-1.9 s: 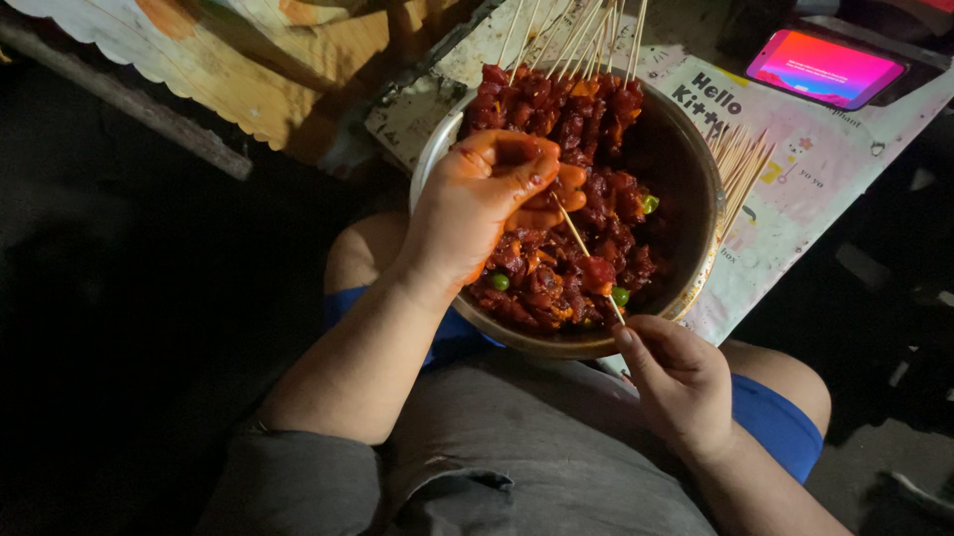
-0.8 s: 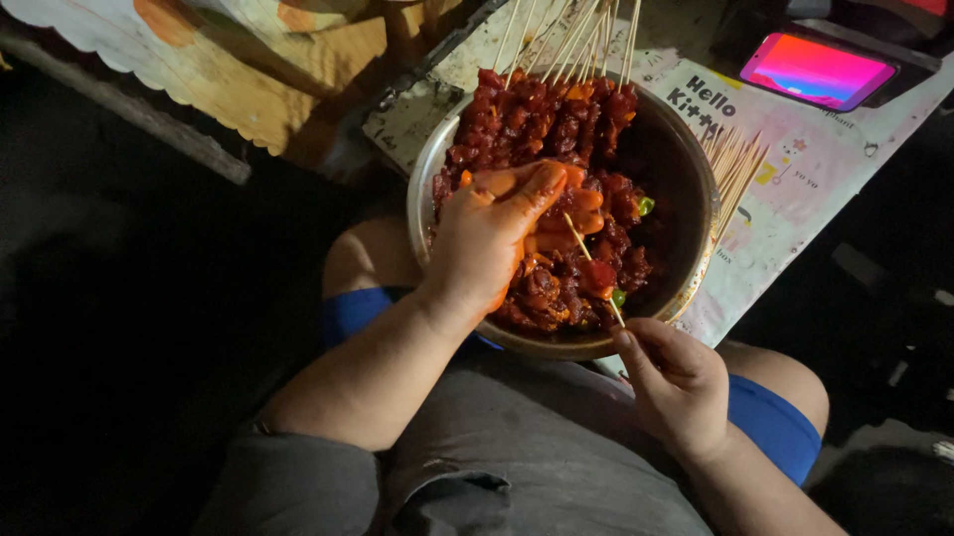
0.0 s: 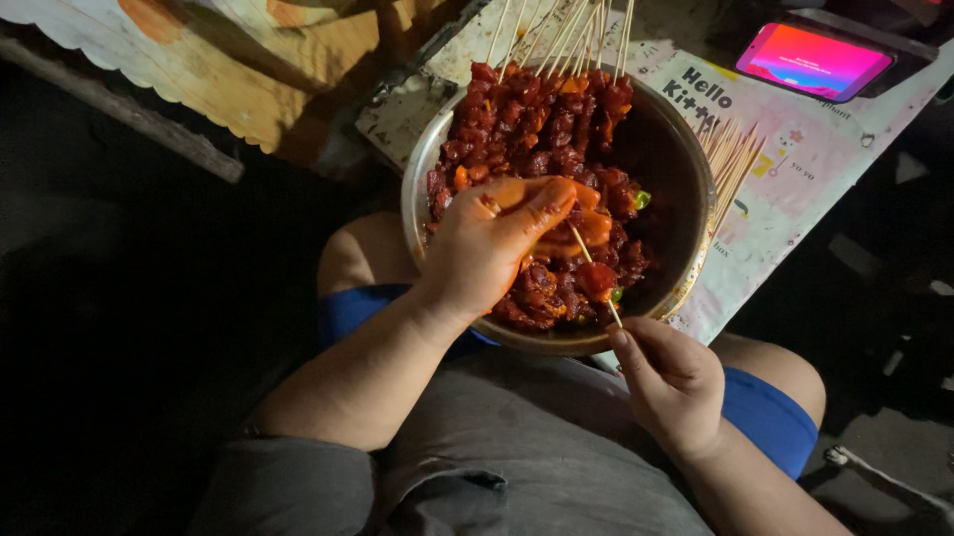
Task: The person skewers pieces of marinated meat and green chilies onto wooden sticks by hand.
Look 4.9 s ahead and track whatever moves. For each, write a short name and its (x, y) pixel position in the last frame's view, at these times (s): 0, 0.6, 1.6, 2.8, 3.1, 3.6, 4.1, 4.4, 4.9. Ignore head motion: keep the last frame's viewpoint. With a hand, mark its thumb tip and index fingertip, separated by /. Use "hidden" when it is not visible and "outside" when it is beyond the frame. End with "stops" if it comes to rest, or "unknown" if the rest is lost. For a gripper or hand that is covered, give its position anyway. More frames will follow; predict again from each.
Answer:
wooden skewer with marinated meat: (599, 280) (612, 254) (647, 239) (621, 247) (615, 246) (613, 248) (610, 249) (598, 256) (586, 270)
marinated meat piece: (563, 217) (608, 242) hidden hidden hidden hidden hidden hidden hidden
marinated meat piece: hidden hidden hidden (554, 197) (554, 191) (529, 190) (537, 185) (527, 180) (537, 185)
left hand: (556, 191)/(593, 197) (567, 208)/(591, 178) (573, 299)/(580, 294) (546, 177)/(564, 162) (543, 183)/(558, 163) (538, 178)/(537, 167) (541, 187)/(555, 160) (522, 163)/(534, 156) (523, 161)/(542, 156)
right hand: (618, 341)/(618, 329) (636, 339)/(632, 326) (664, 329)/(656, 318) (650, 334)/(641, 321) (647, 336)/(638, 321) (644, 337)/(636, 322) (641, 336)/(635, 321) (636, 340)/(629, 323) (622, 342)/(618, 328)

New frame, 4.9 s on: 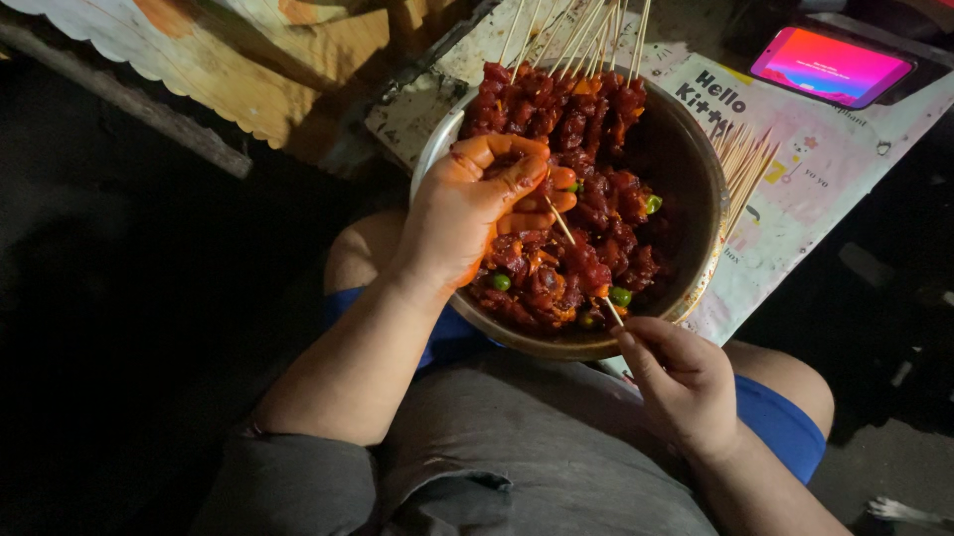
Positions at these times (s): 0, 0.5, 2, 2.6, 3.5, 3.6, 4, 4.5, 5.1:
wooden skewer with marinated meat: (590, 268) (590, 267) (610, 283) (621, 249) (627, 244) (619, 244) (608, 242) (620, 243) (631, 242)
left hand: (527, 158)/(546, 153) (519, 150)/(545, 148) (605, 239)/(603, 237) (490, 179)/(484, 172) (540, 176)/(552, 166) (530, 164)/(550, 168) (541, 166)/(562, 166) (534, 284)/(537, 283) (515, 212)/(515, 200)
right hand: (626, 341)/(621, 327) (631, 343)/(626, 328) (638, 345)/(637, 332) (652, 344)/(650, 327) (657, 339)/(650, 324) (653, 340)/(644, 324) (647, 339)/(638, 323) (651, 339)/(644, 326) (661, 340)/(656, 325)

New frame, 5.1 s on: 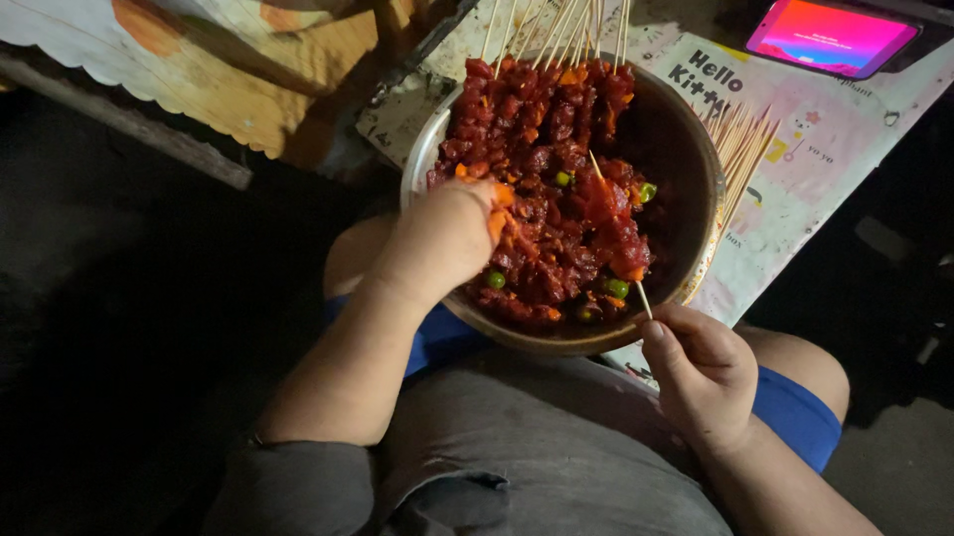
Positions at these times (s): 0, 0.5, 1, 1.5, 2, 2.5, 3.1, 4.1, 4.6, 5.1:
wooden skewer with marinated meat: (622, 235) (625, 236) (655, 231) (665, 228) (625, 229) (585, 249) (578, 260) (583, 260) (583, 241) (579, 250)
marinated meat piece: hidden hidden hidden hidden (538, 179) (520, 175) (523, 200) (535, 212) (552, 181) hidden
left hand: (502, 210)/(503, 198) (516, 224)/(525, 240) (507, 190)/(499, 173) (564, 234)/(562, 237) (526, 176)/(542, 163) (506, 151)/(522, 147) (518, 172)/(534, 165) (537, 201)/(545, 184) (518, 170)/(553, 159) (530, 188)/(558, 176)
right hand: (655, 334)/(650, 318) (657, 333)/(649, 319) (675, 332)/(665, 316) (683, 331)/(677, 316) (654, 328)/(646, 315) (630, 341)/(625, 323) (622, 340)/(620, 328) (624, 339)/(626, 325) (628, 340)/(624, 328) (625, 347)/(622, 330)

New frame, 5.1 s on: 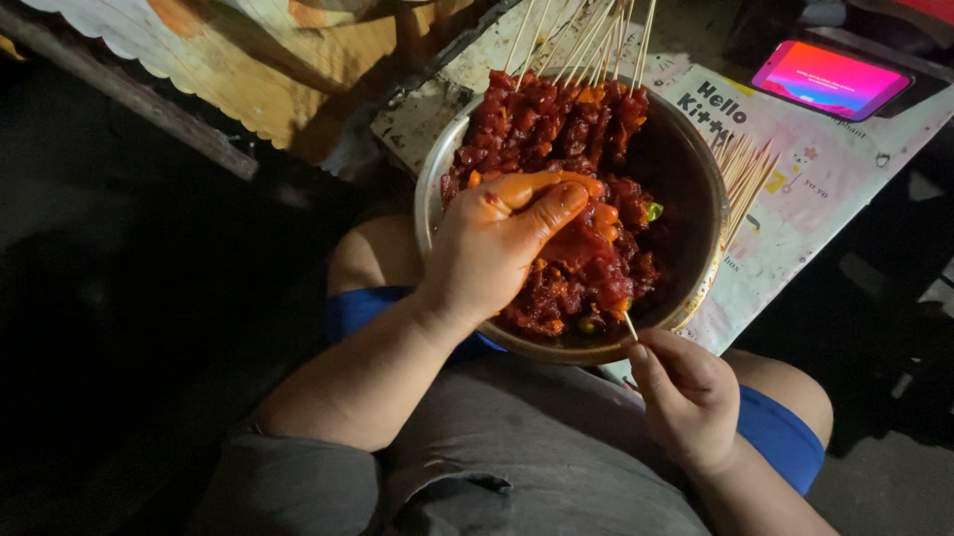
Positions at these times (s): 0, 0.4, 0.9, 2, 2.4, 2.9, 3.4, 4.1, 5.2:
wooden skewer with marinated meat: (604, 259) (606, 264) (617, 248) (599, 241) (597, 241) (607, 252) (603, 254) (602, 268) (643, 104)
left hand: (569, 196)/(595, 186) (590, 215)/(610, 208) (605, 254)/(633, 236) (625, 284)/(633, 268) (624, 279)/(629, 255) (595, 210)/(611, 194) (608, 243)/(617, 217) (612, 232)/(599, 235) (645, 140)/(620, 134)
right hand: (639, 357)/(636, 340) (636, 359)/(631, 342) (643, 350)/(634, 337) (648, 345)/(628, 352) (623, 339)/(630, 330) (639, 347)/(629, 334) (633, 349)/(625, 336) (668, 339)/(622, 340) (730, 364)/(670, 346)

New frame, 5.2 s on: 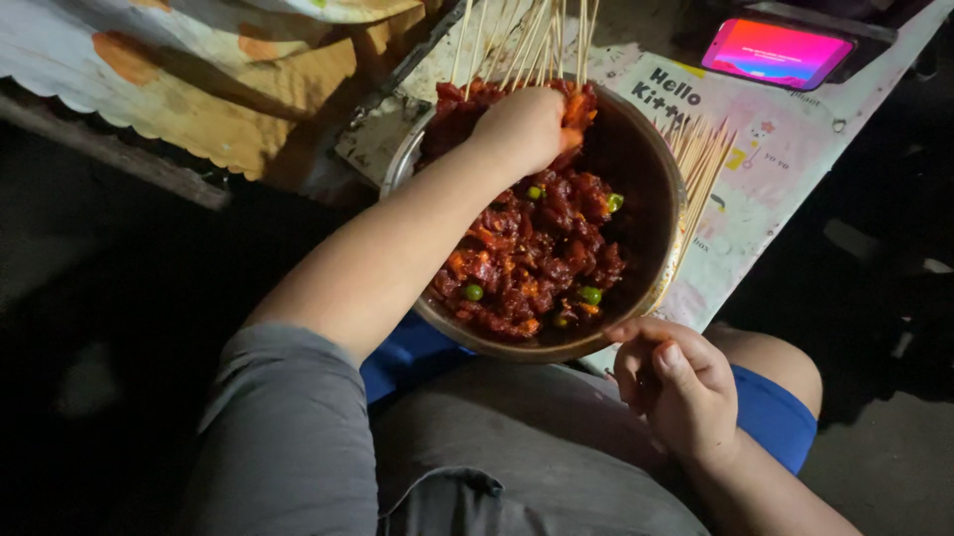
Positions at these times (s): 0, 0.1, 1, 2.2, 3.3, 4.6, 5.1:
bare wooden skewer: hidden hidden hidden (765, 217) (744, 245) (658, 258) (655, 261)
left hand: (581, 140)/(557, 137) (554, 133)/(543, 136) (528, 251)/(505, 222) (548, 278)/(581, 203) (584, 230)/(589, 199) (567, 302)/(568, 214) (496, 239)/(496, 181)
right hand: (673, 347)/(620, 336) (684, 344)/(630, 336) (669, 227)/(672, 224) (760, 292)/(747, 276) (746, 336)/(722, 308) (687, 338)/(656, 330) (683, 344)/(652, 335)

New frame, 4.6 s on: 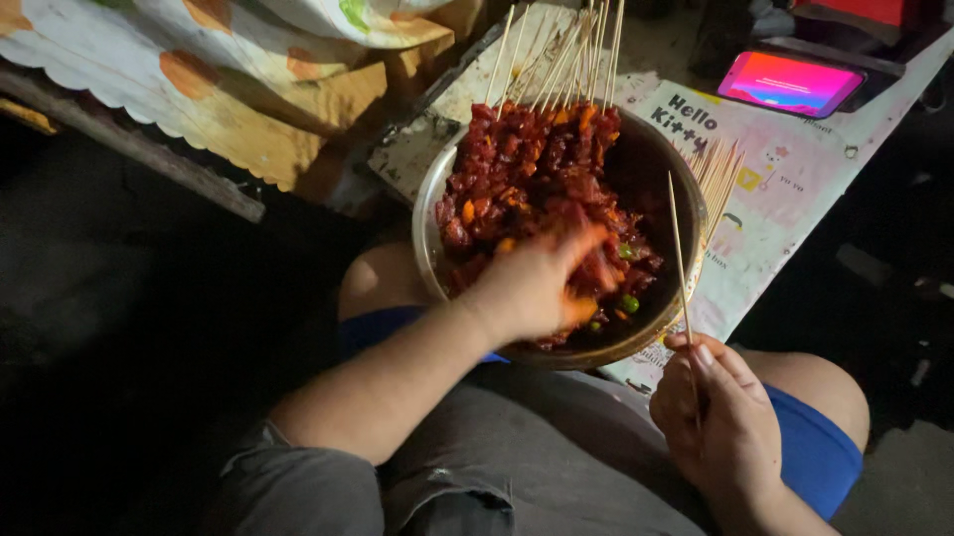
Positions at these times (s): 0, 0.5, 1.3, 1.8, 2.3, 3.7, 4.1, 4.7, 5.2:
bare wooden skewer: (680, 268) (676, 271) (663, 278) (666, 274) (660, 278) (619, 290) stops
left hand: (588, 309)/(590, 224) (519, 247)/(521, 191) (541, 240)/(539, 236) (512, 289)/(512, 291) (535, 275)/(531, 269) (523, 231)/(519, 208) (494, 240)/(487, 242) (487, 251)/(479, 245) (497, 256)/(487, 244)
right hand: (707, 346)/(676, 338) (703, 353)/(672, 343) (677, 357)/(654, 354) (680, 358)/(659, 352) (673, 361)/(654, 353) (648, 368)/(631, 363) stops

